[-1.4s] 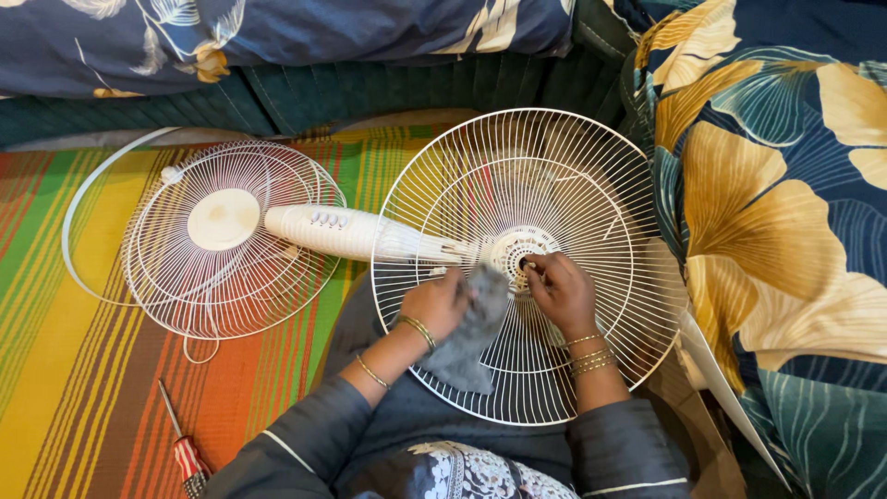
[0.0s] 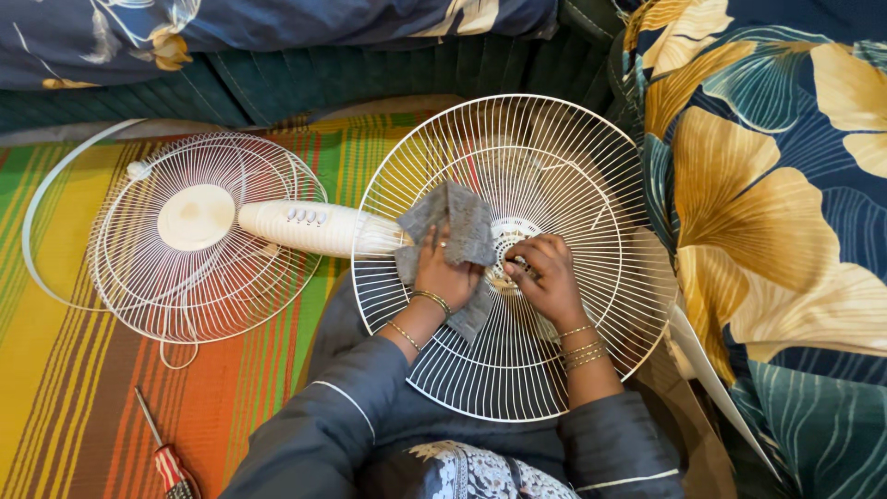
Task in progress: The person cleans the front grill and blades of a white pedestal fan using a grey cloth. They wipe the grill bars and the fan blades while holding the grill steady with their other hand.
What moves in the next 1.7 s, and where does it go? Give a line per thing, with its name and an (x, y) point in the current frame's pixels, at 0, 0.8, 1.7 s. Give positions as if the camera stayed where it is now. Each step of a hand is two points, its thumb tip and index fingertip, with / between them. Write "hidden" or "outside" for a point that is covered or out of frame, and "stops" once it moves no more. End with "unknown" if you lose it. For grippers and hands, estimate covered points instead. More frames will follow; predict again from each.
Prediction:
grey cloth: (450, 247) (399, 257) (462, 338)
left hand: (481, 265)/(479, 234) (426, 272)/(428, 238) (493, 378)/(490, 334)

